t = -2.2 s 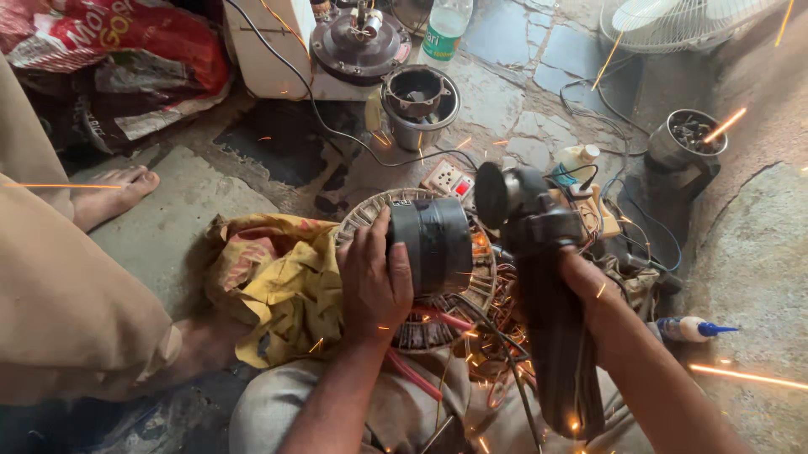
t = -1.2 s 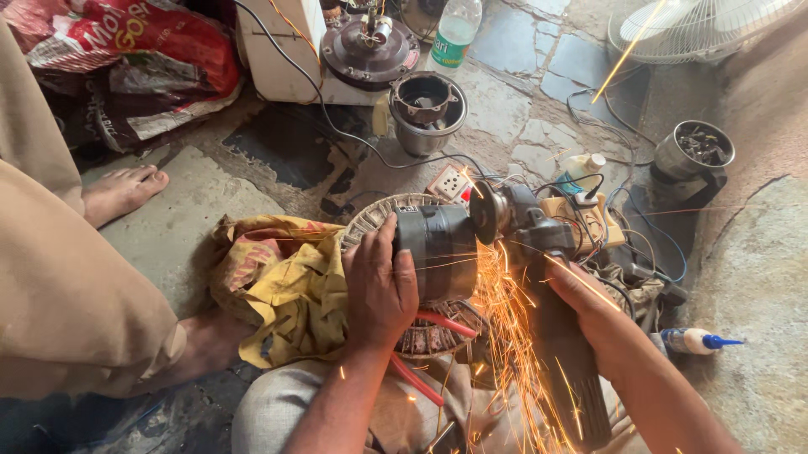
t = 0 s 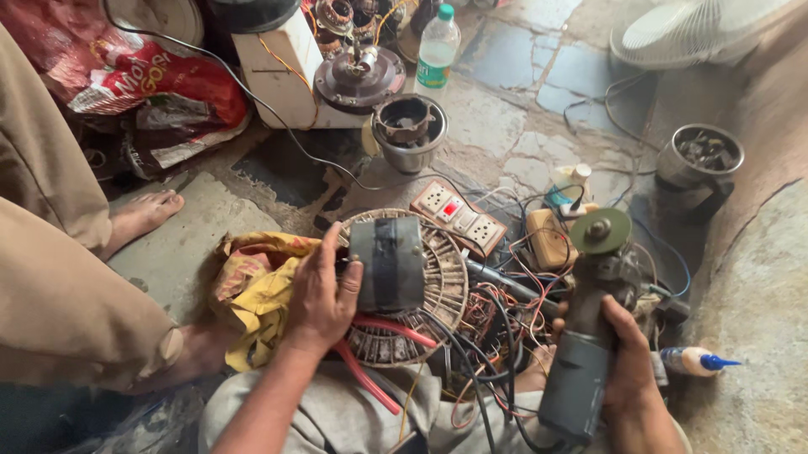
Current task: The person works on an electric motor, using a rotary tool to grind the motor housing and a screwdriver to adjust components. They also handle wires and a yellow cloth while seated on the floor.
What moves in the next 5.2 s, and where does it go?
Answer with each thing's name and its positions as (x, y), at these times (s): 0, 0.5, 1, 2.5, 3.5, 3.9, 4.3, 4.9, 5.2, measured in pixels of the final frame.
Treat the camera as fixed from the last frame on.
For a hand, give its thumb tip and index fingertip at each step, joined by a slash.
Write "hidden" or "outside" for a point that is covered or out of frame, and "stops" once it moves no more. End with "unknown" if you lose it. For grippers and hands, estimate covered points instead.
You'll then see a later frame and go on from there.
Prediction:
angle grinder: (588, 325) (588, 316) (583, 314) (569, 318) (583, 305) (589, 300) (582, 306) (570, 269) (564, 296)
black electric motor: (385, 264) (381, 262) (381, 262) (381, 262) (381, 262) (381, 262) (388, 257) (381, 238) (384, 253)
left hand: (358, 262)/(336, 221) (355, 289)/(316, 229) (330, 231)/(334, 234) (209, 258)/(212, 250) outside (244, 414)/(222, 392) (433, 290)/(338, 261) (410, 235)/(335, 196) (394, 208)/(348, 201)
right hand: (615, 301)/(574, 295) (621, 295)/(578, 285) (615, 292)/(568, 286) (600, 293)/(560, 290) (582, 263)/(549, 264) (620, 277)/(579, 278) (610, 280)/(563, 286) (577, 264)/(539, 269) (582, 274)/(543, 287)

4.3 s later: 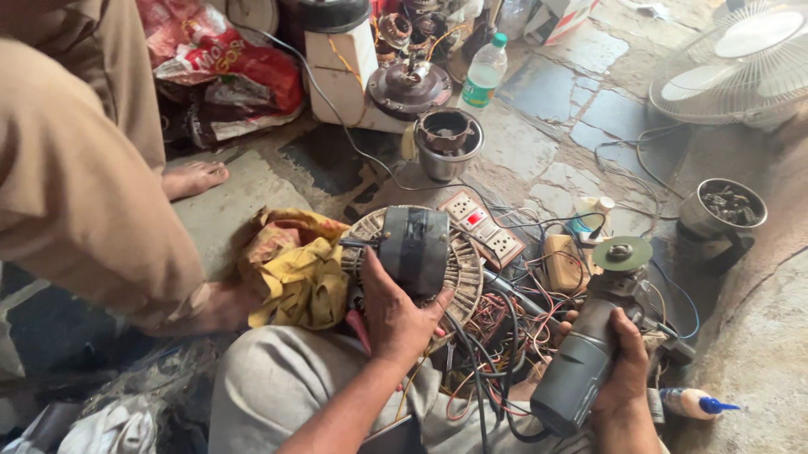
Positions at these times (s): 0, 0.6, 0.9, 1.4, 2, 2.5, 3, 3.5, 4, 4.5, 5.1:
angle grinder: (591, 334) (583, 298) (574, 322) (573, 330) (571, 335) (568, 342) (549, 346) (544, 328) (519, 332) (516, 332) (522, 331)
black electric motor: (413, 251) (408, 234) (406, 251) (403, 252) (405, 245) (406, 254) (418, 251) (418, 251) (422, 254) stops
left hand: (449, 291)/(366, 246) (436, 235)/(373, 188) (424, 209)/(382, 197) (384, 189)/(382, 194) (409, 240)/(377, 192) (405, 215)/(394, 214) (474, 330)/(459, 313) (544, 435)/(488, 334) (403, 259)/(385, 227) (408, 266)/(393, 231) (411, 267)/(394, 231)
right hand: (622, 312)/(574, 312) (591, 294)/(552, 294) (594, 303)/(554, 310) (592, 306)/(554, 314) (589, 310)/(553, 316) (580, 321)/(552, 324) (555, 329)/(536, 327) (576, 318)/(525, 324) (539, 302)/(507, 310) (530, 300)/(500, 310) (538, 300)/(513, 305)

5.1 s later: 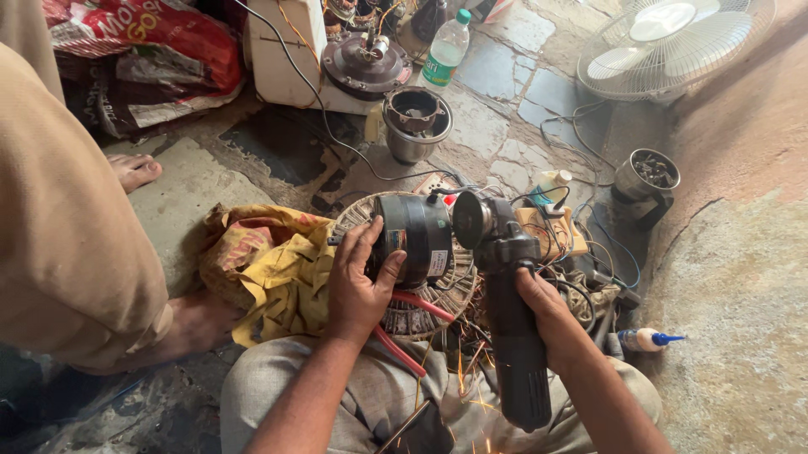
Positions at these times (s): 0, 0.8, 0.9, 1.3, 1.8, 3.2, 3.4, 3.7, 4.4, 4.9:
right hand: (526, 272)/(497, 279) (524, 274)/(494, 283) (525, 273)/(494, 283) (522, 273)/(491, 286) (519, 271)/(495, 276) (521, 281)/(499, 290) (521, 281)/(498, 291) (521, 284)/(499, 295) (522, 279)/(495, 287) (542, 283)/(507, 295)

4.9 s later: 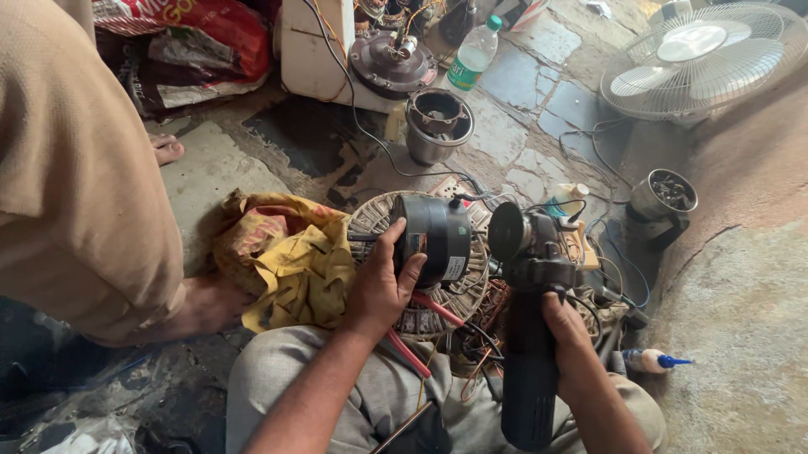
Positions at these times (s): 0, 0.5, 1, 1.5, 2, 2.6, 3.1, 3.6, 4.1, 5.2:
right hand: (554, 295)/(516, 304) (537, 294)/(506, 300) (534, 293)/(510, 296) (533, 289)/(514, 295) (535, 302)/(515, 306) (545, 294)/(514, 300) (537, 293)/(510, 298) (532, 290)/(513, 294) (534, 292)/(516, 289) (531, 299)/(514, 299)

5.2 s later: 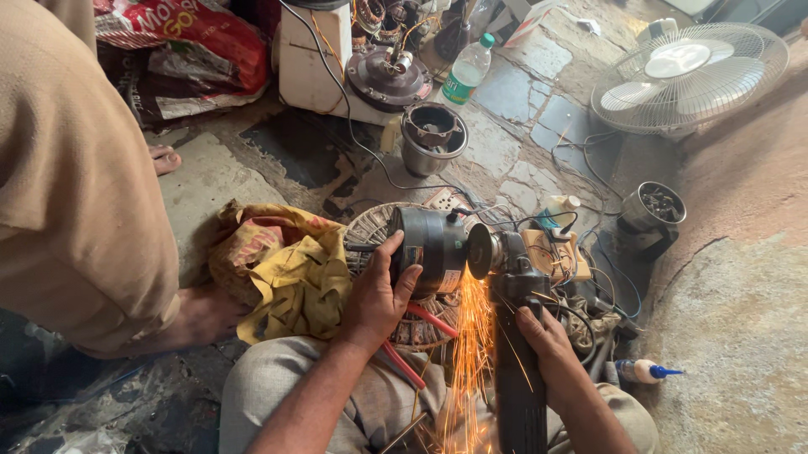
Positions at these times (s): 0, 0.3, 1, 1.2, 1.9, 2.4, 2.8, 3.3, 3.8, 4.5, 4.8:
angle grinder: (518, 334) (519, 334) (561, 331) (550, 311) (400, 307) (397, 301) (400, 295) (404, 299) (445, 285) (408, 293) (408, 297)
black electric motor: (427, 251) (426, 251) (460, 253) stops
red-handled pliers: (410, 337) (410, 337) (410, 337) (410, 337) (437, 363) (452, 378) (537, 292) (577, 316) (667, 363) (580, 376) hidden
left hand: (418, 270)/(397, 234) (418, 270)/(398, 234) (498, 358)/(475, 306) (555, 424)/(514, 357) (423, 409)/(397, 359) (421, 414)/(398, 351) (418, 387)/(394, 351) (421, 383)/(399, 345) (449, 381)/(428, 334) (420, 389)/(402, 325) (418, 387)/(401, 329)
right hand: (524, 310)/(506, 310) (524, 308)/(506, 307) (576, 323)/(540, 311) (583, 327)/(529, 313) (398, 350)/(400, 301) (447, 387)/(431, 355) (497, 329)/(501, 321) (524, 350)/(532, 340) (628, 387)/(669, 385) (627, 347)/(624, 362) (560, 257)/(559, 276)

